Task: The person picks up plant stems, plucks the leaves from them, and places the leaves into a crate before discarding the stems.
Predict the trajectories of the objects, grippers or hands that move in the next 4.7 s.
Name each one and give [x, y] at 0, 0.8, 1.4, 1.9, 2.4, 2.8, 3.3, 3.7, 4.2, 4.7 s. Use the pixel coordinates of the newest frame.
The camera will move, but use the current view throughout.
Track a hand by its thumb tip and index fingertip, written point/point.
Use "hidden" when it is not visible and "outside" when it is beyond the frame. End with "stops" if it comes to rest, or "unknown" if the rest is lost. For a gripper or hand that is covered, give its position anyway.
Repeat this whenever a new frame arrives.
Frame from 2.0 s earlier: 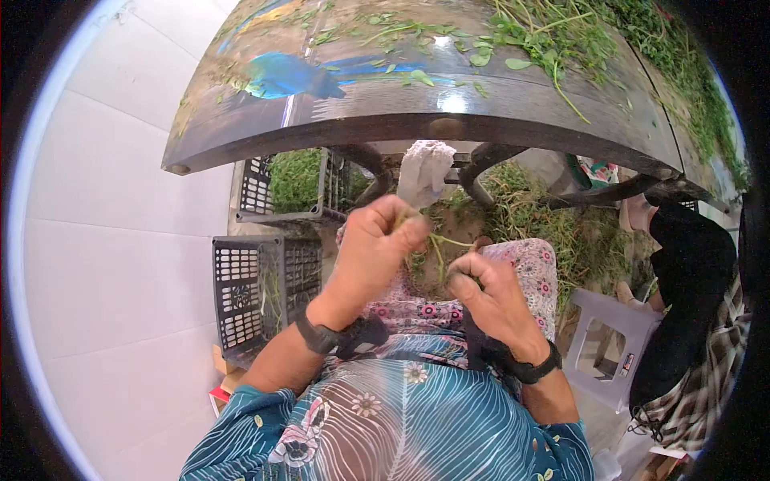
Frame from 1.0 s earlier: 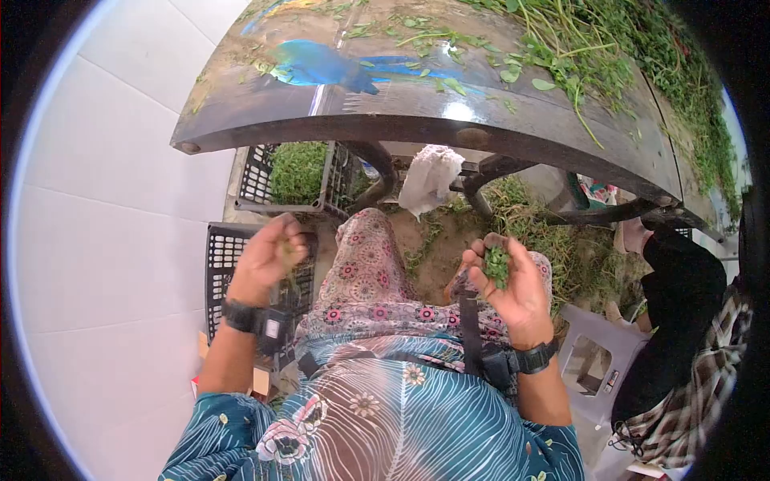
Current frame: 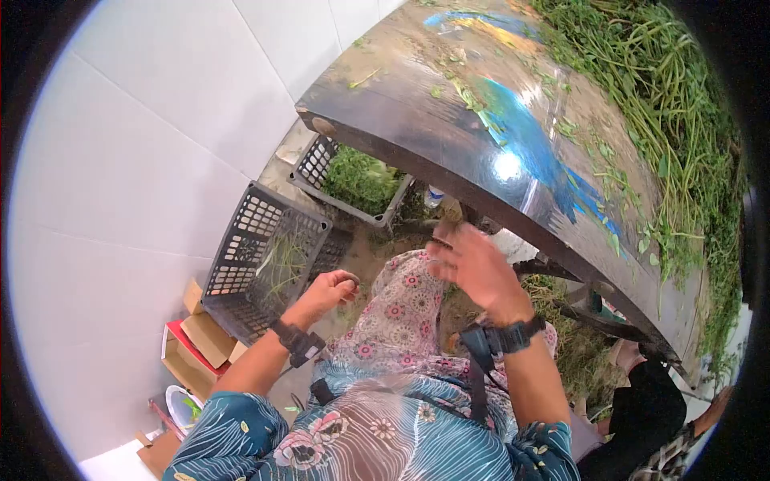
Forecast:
long thin green stem: hidden hidden [707, 182] [726, 190] [695, 227] [668, 200] [650, 194] [641, 182] [628, 169] [619, 166]
left hand: [353, 283]/[357, 284] [620, 222]/[623, 222] [606, 211]/[607, 205] [614, 202]/[614, 204] [670, 251]/[661, 248] [668, 223]/[662, 223] [647, 221]/[637, 227] [642, 203]/[633, 212] [625, 169]/[621, 171] [628, 161]/[621, 168]
right hand: [466, 240]/[445, 226] [715, 220]/[703, 220] [726, 170]/[715, 162] [738, 192]/[731, 175] [697, 234]/[681, 217] [658, 262]/[653, 233] [650, 250]/[648, 245] [646, 242]/[638, 241] [647, 261]/[629, 264] [673, 258]/[663, 241]

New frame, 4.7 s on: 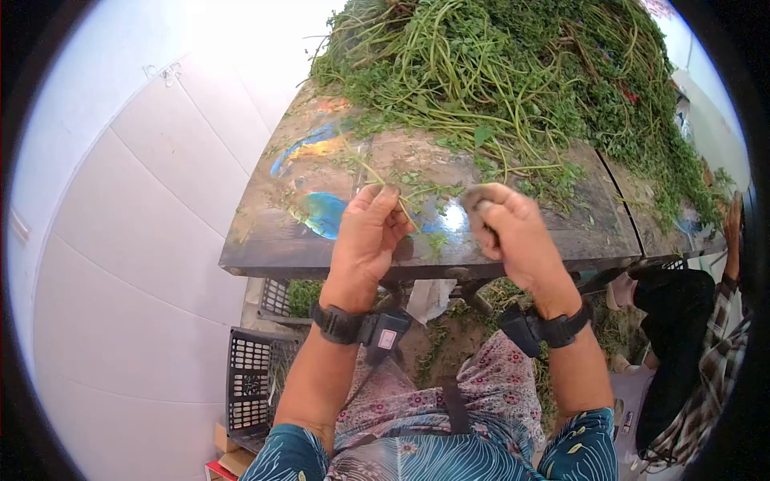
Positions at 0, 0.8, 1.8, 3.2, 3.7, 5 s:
long thin green stem: [387, 192] [386, 185] [444, 194] [398, 189] [401, 186] [406, 189]
short leafy sprig: hidden hidden hidden [494, 155] [471, 170] [440, 192]
left hand: [391, 183]/[393, 191] [400, 190]/[397, 197] [443, 225]/[439, 235] [414, 195]/[417, 227] [418, 203]/[424, 220] [422, 210]/[423, 221]
right hand: [482, 208]/[465, 205] [466, 227]/[461, 226] [464, 171]/[458, 164] [505, 158]/[516, 160] [470, 178]/[467, 178] [443, 204]/[449, 210]

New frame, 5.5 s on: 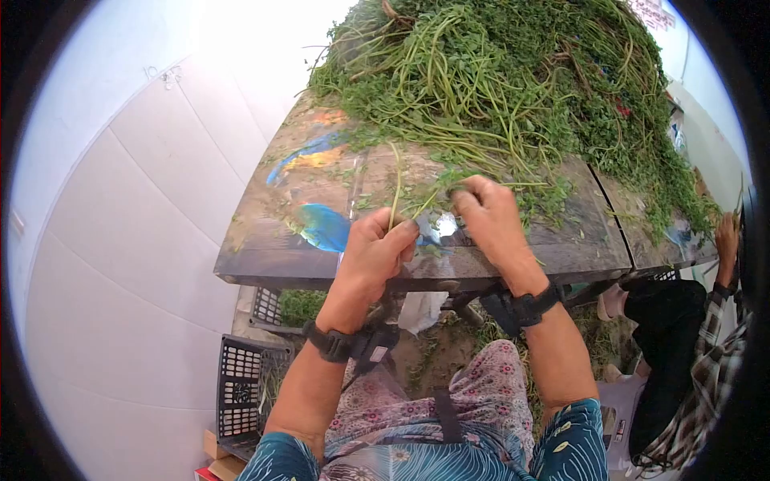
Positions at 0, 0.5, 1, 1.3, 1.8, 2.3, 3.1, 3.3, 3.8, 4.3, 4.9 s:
long thin green stem: [395, 204] [409, 203] [412, 206] [417, 207] [371, 216] [388, 209] [380, 210] [393, 210] [409, 210] [409, 212] [356, 224]
short leafy sprig: [431, 201] [430, 216] [446, 225] [416, 241] hidden hidden hidden hidden hidden hidden hidden
thin curved sprig: [524, 244] [524, 244] [524, 244] [524, 244] [524, 244] [511, 250] [425, 239] [433, 230] [436, 244] [433, 236] [339, 230]
handful of plucked leaves: hidden hidden [476, 201] [507, 173] [567, 204] [522, 259] [467, 242] [481, 234] [471, 241] [463, 219] [446, 241]
left hand: [414, 223]/[410, 234] [423, 230]/[420, 240] [425, 235]/[421, 245] [425, 235]/[420, 246] [394, 211]/[397, 213] [413, 224]/[418, 251] [410, 219]/[412, 227] [419, 225]/[420, 238] [428, 236]/[425, 253] [427, 235]/[424, 250] [374, 219]/[383, 234]
right hand: [455, 193]/[452, 197] [439, 208]/[440, 206] [475, 221]/[477, 220] [497, 184]/[500, 185] [566, 172]/[558, 178] [513, 261]/[522, 249] [447, 244]/[444, 229] [464, 228]/[457, 205] [472, 242]/[459, 225] [458, 225]/[461, 221] [442, 245]/[447, 233]

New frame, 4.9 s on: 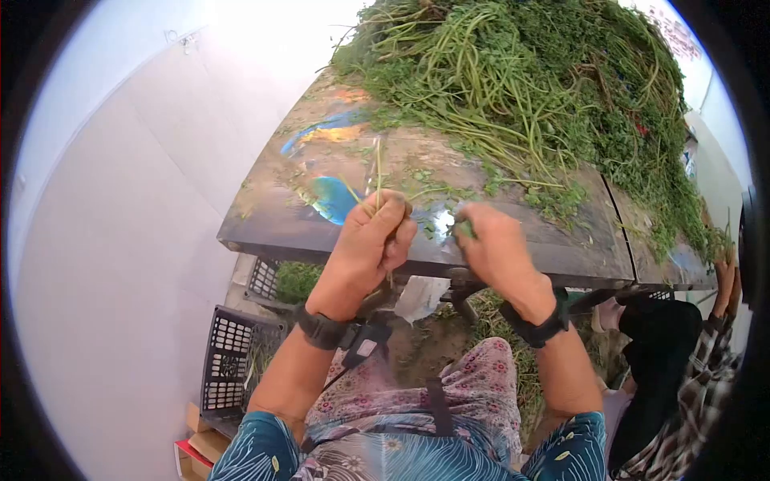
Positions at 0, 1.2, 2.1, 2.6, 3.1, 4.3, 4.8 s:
handful of plucked leaves: [463, 228] [494, 206] [349, 323] [333, 313] hidden hidden hidden
loose leaf scraps: [433, 189] [433, 189] [433, 189] [433, 189] [433, 189] [303, 126] [298, 126]
left hand: [398, 196]/[405, 212] [251, 314]/[255, 306] [354, 318]/[360, 300] [330, 281]/[342, 295] [512, 197]/[511, 198] [299, 140]/[304, 146] [276, 129]/[276, 134]
right hand: [459, 231]/[465, 221] [478, 209]/[484, 198] [353, 333]/[342, 304] [497, 249]/[499, 217] [530, 239]/[527, 229] [521, 241]/[521, 229] [522, 239]/[521, 227]

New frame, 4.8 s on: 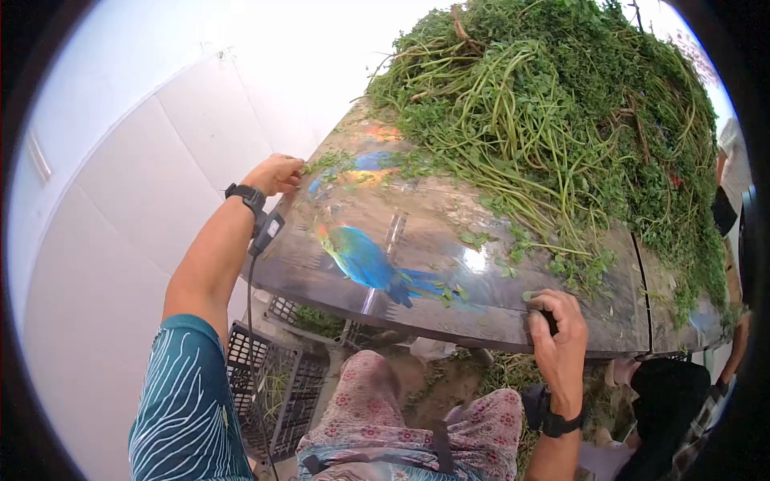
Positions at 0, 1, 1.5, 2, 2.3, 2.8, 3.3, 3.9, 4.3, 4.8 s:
long thick leafy stem: hidden [583, 256] [575, 199] [505, 170] [505, 157] [424, 238] [408, 302] [423, 336] [417, 376] [435, 382]
left hand: [304, 165]/[305, 169] [416, 267]/[424, 263] [417, 266]/[422, 265] [416, 266]/[422, 263] [407, 257]/[414, 257] [387, 256]/[395, 234] [384, 292]/[398, 287] [412, 330]/[427, 326] [418, 373]/[428, 366] [431, 395]/[443, 386]
right hand: [538, 317]/[539, 304] [589, 266]/[585, 250] [575, 197]/[573, 193] [508, 177]/[499, 177] [506, 182]/[498, 164] [506, 270]/[499, 257] [490, 345]/[493, 307] [555, 323]/[556, 315] [561, 351]/[556, 343] [468, 357]/[467, 349]

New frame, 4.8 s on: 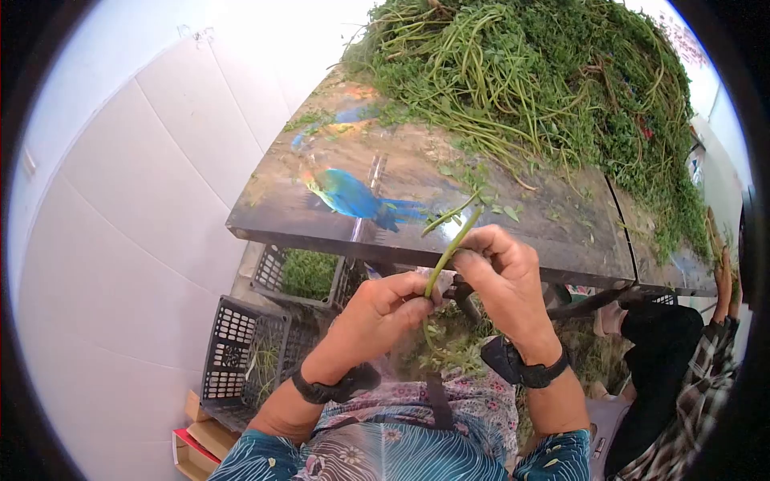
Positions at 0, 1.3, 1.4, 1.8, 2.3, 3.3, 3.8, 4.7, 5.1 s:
long thick leafy stem: [431, 289] [398, 295] [399, 296] [403, 291] [374, 279] [384, 286] [403, 298] [397, 292] [400, 297]
left hand: [428, 305]/[439, 296] [408, 300]/[406, 297] [409, 300]/[407, 298] [412, 292]/[408, 290] [380, 262]/[379, 266] [408, 296]/[408, 288] [424, 310]/[425, 300] [416, 299]/[415, 290] [417, 307]/[417, 299]
right hand: [460, 254]/[457, 251] [434, 319]/[431, 313] [439, 320]/[434, 313] [465, 292]/[456, 287] [445, 331]/[443, 316] [465, 317]/[453, 303] [448, 315]/[446, 296] [472, 310]/[467, 296] [495, 313]/[494, 297]

